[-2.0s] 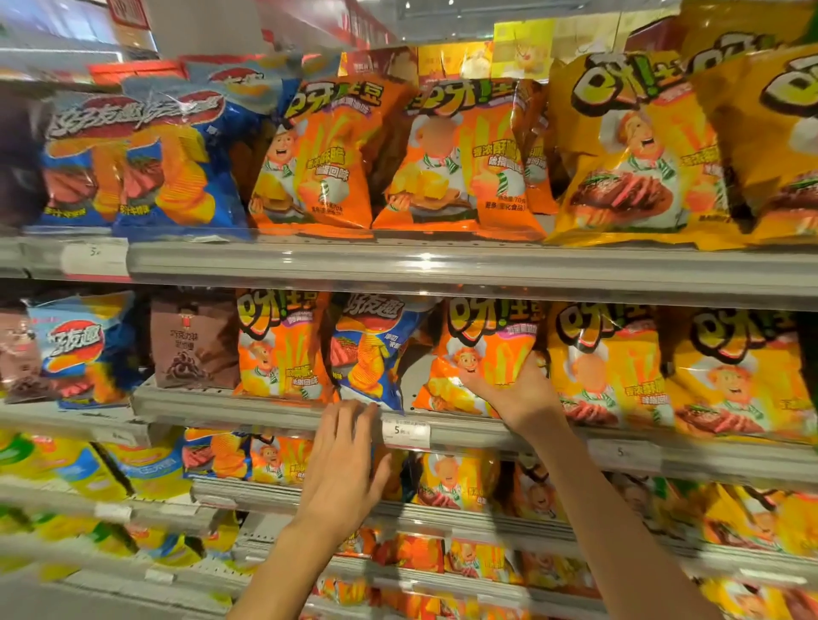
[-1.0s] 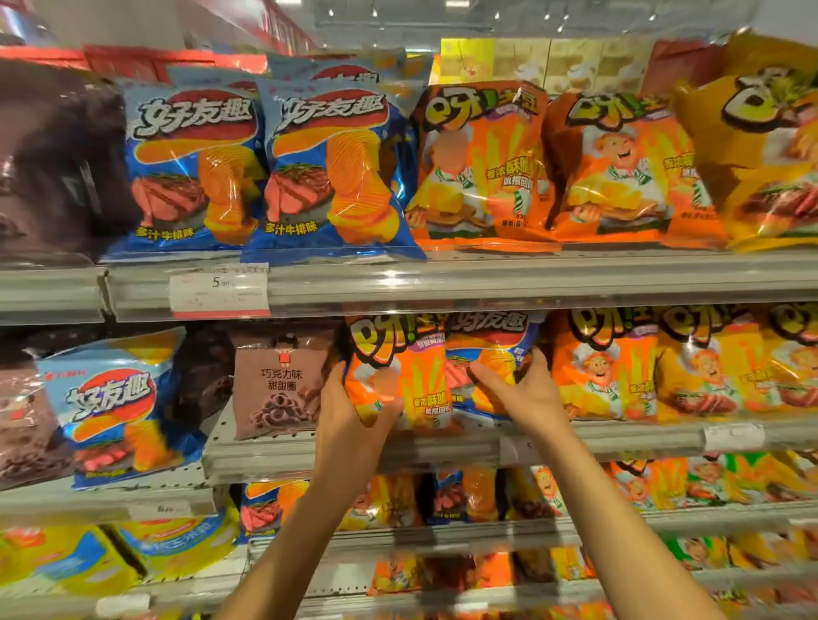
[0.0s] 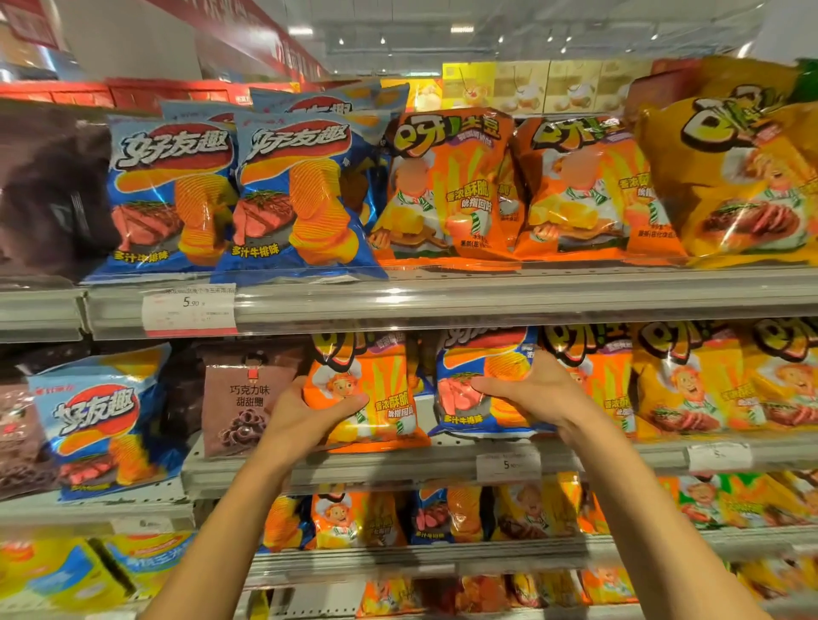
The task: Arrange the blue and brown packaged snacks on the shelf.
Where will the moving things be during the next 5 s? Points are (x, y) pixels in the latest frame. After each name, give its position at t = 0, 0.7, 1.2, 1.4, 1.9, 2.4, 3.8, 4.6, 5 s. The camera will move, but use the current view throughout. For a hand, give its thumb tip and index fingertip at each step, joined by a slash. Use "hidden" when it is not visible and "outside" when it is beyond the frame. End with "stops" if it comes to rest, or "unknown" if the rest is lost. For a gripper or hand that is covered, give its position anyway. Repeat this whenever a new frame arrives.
orange potato snack bag: (366, 390) (468, 383) (439, 387) (450, 387) (479, 387) stops
blue chip bag: (486, 381) (647, 397) (520, 410) (446, 409) (356, 384) stops
blue chip bag: (102, 422) (102, 422) (102, 422) (102, 422) (102, 422) (102, 422) (101, 419) (90, 403) (113, 399)
brown chocolate ring snack bag: (248, 400) (248, 400) (248, 400) (248, 400) (248, 400) (248, 400) (258, 396) (244, 394) (282, 411)
left hand: (364, 402)/(344, 383) (481, 400)/(439, 374) (451, 399)/(454, 409) (365, 437)/(373, 449) (289, 503)/(284, 458) (298, 504)/(289, 452) (86, 466)/(81, 436) (97, 431)/(101, 414) (135, 398)/(103, 431)
right hand: (470, 377)/(499, 366) (619, 428)/(624, 399) (510, 454)/(506, 425) (429, 447)/(438, 399) (333, 397)/(376, 356) (339, 416)/(377, 373) (222, 422)/(281, 388) (201, 419)/(266, 383) (234, 442)/(296, 398)

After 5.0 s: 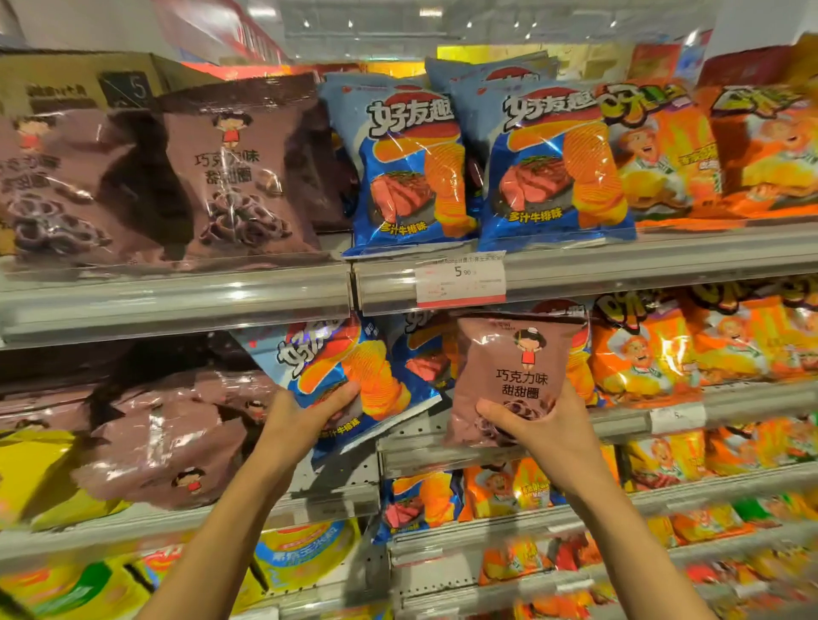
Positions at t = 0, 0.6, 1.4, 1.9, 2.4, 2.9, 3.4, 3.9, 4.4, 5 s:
blue chip bag: (339, 381) (355, 407) (423, 368) (440, 372) stops
brown chocolate ring snack bag: (511, 378) (518, 395) (568, 437) (454, 468) (302, 476) (296, 432) (298, 428) (302, 429) (292, 427) (267, 430)
brown chocolate ring snack bag: (166, 458) (166, 458) (166, 458) (166, 458) (167, 461) (177, 421) (175, 422) (177, 424) (169, 451) (157, 487)
left hand: (360, 378)/(333, 414) (377, 420)/(355, 441) (434, 377)/(415, 392) (349, 496)/(348, 473) (188, 497)/(191, 497) (180, 447)/(177, 490) (187, 460)/(185, 490) (191, 460)/(190, 488) (171, 479)/(160, 523) outside
right hand: (480, 410)/(509, 367) (491, 429)/(514, 382) (540, 468)/(563, 423) (433, 517)/(451, 450) (262, 521)/(322, 454) (265, 455)/(321, 425) (265, 452)/(321, 420) (269, 456)/(324, 436) (286, 480)/(322, 443) (21, 558)/(37, 527)

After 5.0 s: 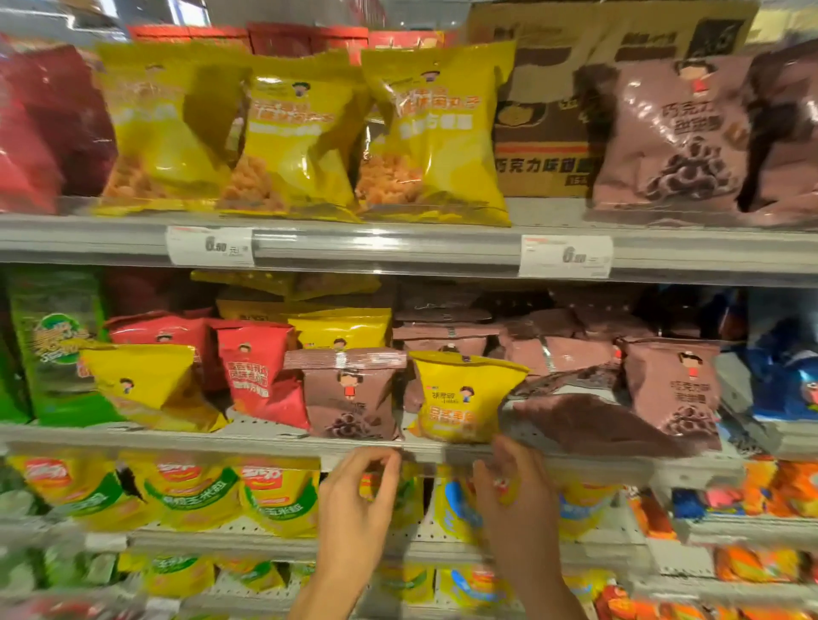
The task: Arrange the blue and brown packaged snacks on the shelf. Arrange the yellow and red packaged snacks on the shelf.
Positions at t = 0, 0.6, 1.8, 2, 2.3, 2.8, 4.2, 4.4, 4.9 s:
brown chocolate ring snack bag: (348, 394) (352, 392) (384, 390) (435, 385) (467, 401) (480, 398) stops
yellow snack bag: (463, 396) (462, 395) (486, 439) (495, 481) (509, 505) (458, 483) (357, 388) (360, 389) (371, 391)
left hand: (395, 461)/(399, 463) (363, 418)/(322, 378) (378, 416)/(364, 387) (423, 415)/(411, 381) (462, 415)/(443, 380) (393, 432)/(395, 431) (256, 475)/(247, 443) (255, 472)/(247, 442) (143, 436)/(111, 412)
right hand: (477, 464)/(488, 440) (436, 428)/(478, 389) (458, 469)/(486, 438) (468, 518)/(501, 475) (488, 541)/(517, 478) (430, 510)/(467, 460) (330, 414)/(348, 399) (336, 430)/(362, 408) (274, 434)/(283, 422)

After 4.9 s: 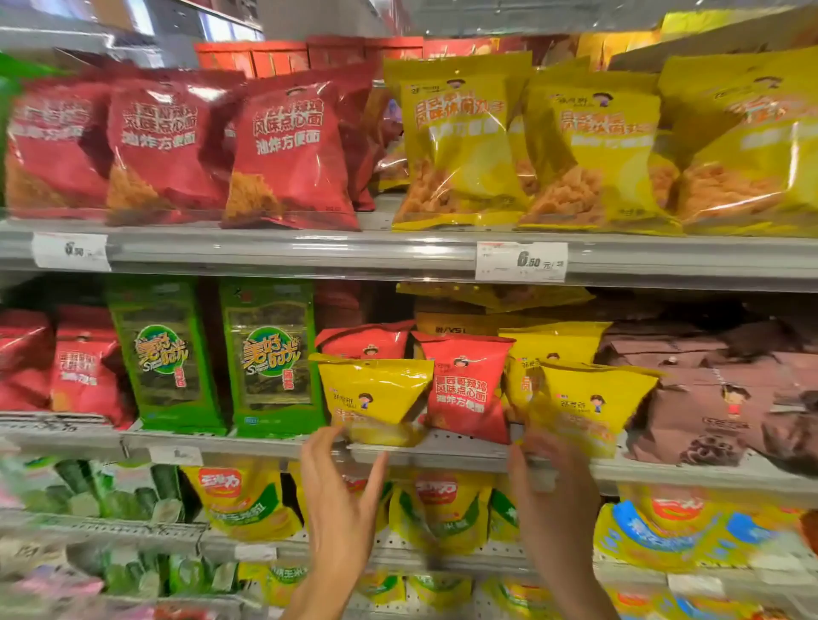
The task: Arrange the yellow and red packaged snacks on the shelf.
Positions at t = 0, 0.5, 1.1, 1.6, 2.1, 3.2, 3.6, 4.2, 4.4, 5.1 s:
yellow snack bag: (373, 399) (377, 397) (361, 384) (402, 377) (462, 375) (459, 393) stops
red noodle snack bag: (465, 386) (466, 381) (457, 386) (509, 417) (532, 477) (381, 394) (375, 394) (373, 400) (373, 398) (362, 398)
left hand: (381, 452)/(345, 426) (387, 433)/(357, 389) (371, 424)/(361, 402) (417, 409)/(404, 389) (464, 406)/(470, 389) (282, 462)/(285, 437) (284, 481)/(285, 442) (290, 481)/(285, 442) (292, 483)/(285, 444) (162, 458)/(175, 438)
right hand: (511, 452)/(522, 440) (430, 410)/(480, 378) (431, 412)/(456, 390) (480, 444)/(502, 426) (506, 506)/(527, 479) (355, 419)/(374, 399) (356, 419)/(376, 399) (352, 427)/(364, 401) (360, 435)/(386, 403) (261, 413)/(298, 385)

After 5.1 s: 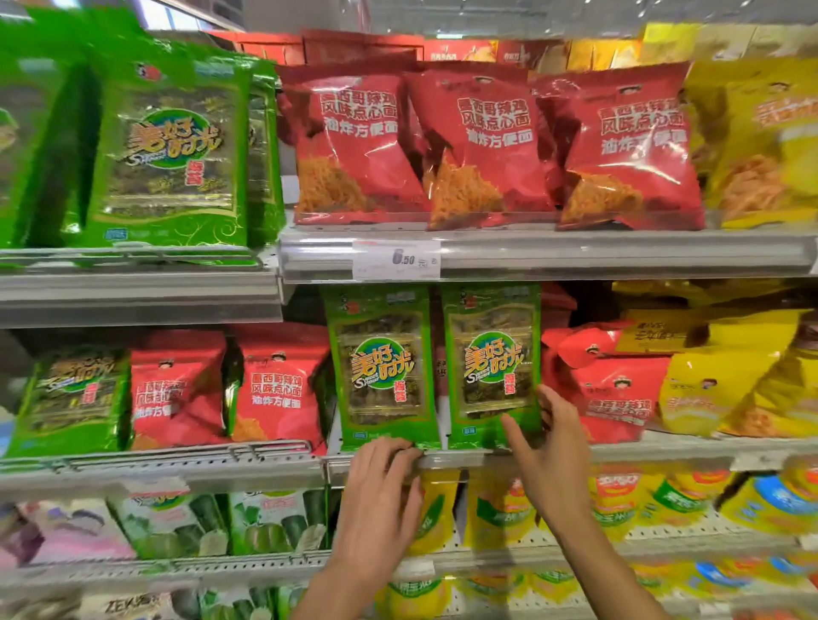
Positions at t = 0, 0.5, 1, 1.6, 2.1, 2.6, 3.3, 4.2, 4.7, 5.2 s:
green seaweed pack: (492, 364) (492, 360) (516, 358) (520, 374) (530, 388) (571, 420) (615, 453) (335, 427) (320, 373) (322, 377)
red noodle snack bag: (279, 387) (279, 387) (283, 384) (270, 379) (238, 404) (436, 401) (496, 381) stops
left hand: (419, 479)/(420, 456) (302, 446)/(299, 428) (294, 416)/(247, 383) (284, 402)/(254, 382) (269, 440)/(223, 411) (444, 442)/(418, 401) (510, 412)/(485, 385) (193, 492)/(189, 453) (170, 501)/(177, 453) (169, 498)/(178, 447)
right hand: (503, 421)/(531, 391) (475, 394)/(515, 373) (495, 393)/(512, 374) (493, 409)/(502, 392) (504, 429)/(511, 415) (563, 468)/(571, 448) (635, 509)/(631, 479) (282, 480)/(301, 469) (258, 385)/(290, 373) (253, 382)/(324, 361)

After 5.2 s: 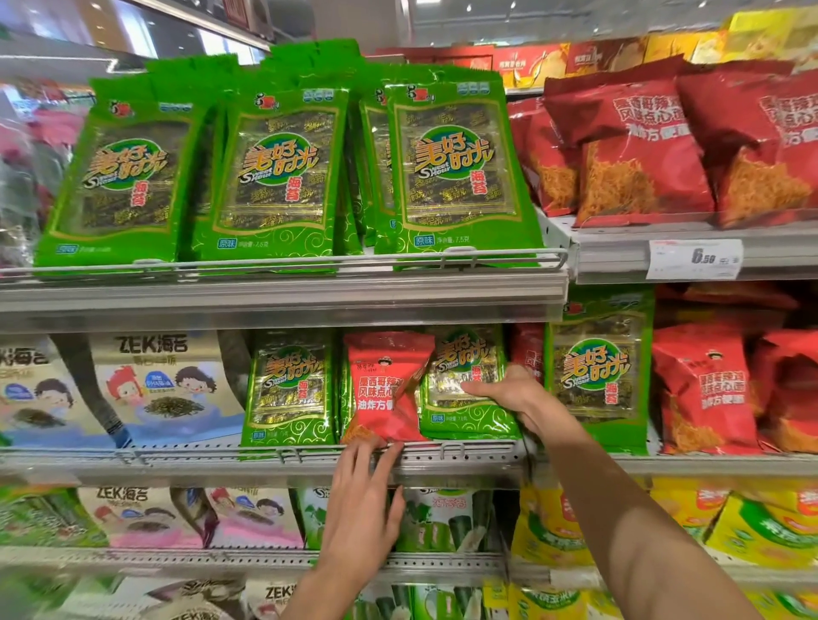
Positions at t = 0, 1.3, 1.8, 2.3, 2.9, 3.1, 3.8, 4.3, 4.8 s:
green seaweed pack: (467, 381) (438, 386) stops
green seaweed pack: (598, 368) (589, 371) (587, 369) (574, 385) (522, 426) (516, 432) (485, 403) (378, 379) (370, 383)
red noodle snack bag: (385, 386) (385, 386) (385, 386) (385, 386) (389, 384) (393, 385) (349, 384) (255, 476) (260, 495)
left hand: (399, 491)/(397, 442) (498, 479)/(487, 438) (496, 475)/(488, 438) (429, 427)/(420, 406) (406, 411)/(392, 397) (410, 412)/(396, 406) (366, 391)/(346, 378) (278, 501)/(259, 483) (285, 520)/(262, 505)
right hand: (454, 383)/(498, 364) (598, 398)/(627, 367) (589, 389)/(592, 375) (568, 404)/(579, 401) (519, 444)/(522, 450) (513, 452)/(518, 455) (475, 408)/(485, 401) (373, 369)/(394, 374) (377, 388)/(411, 400)

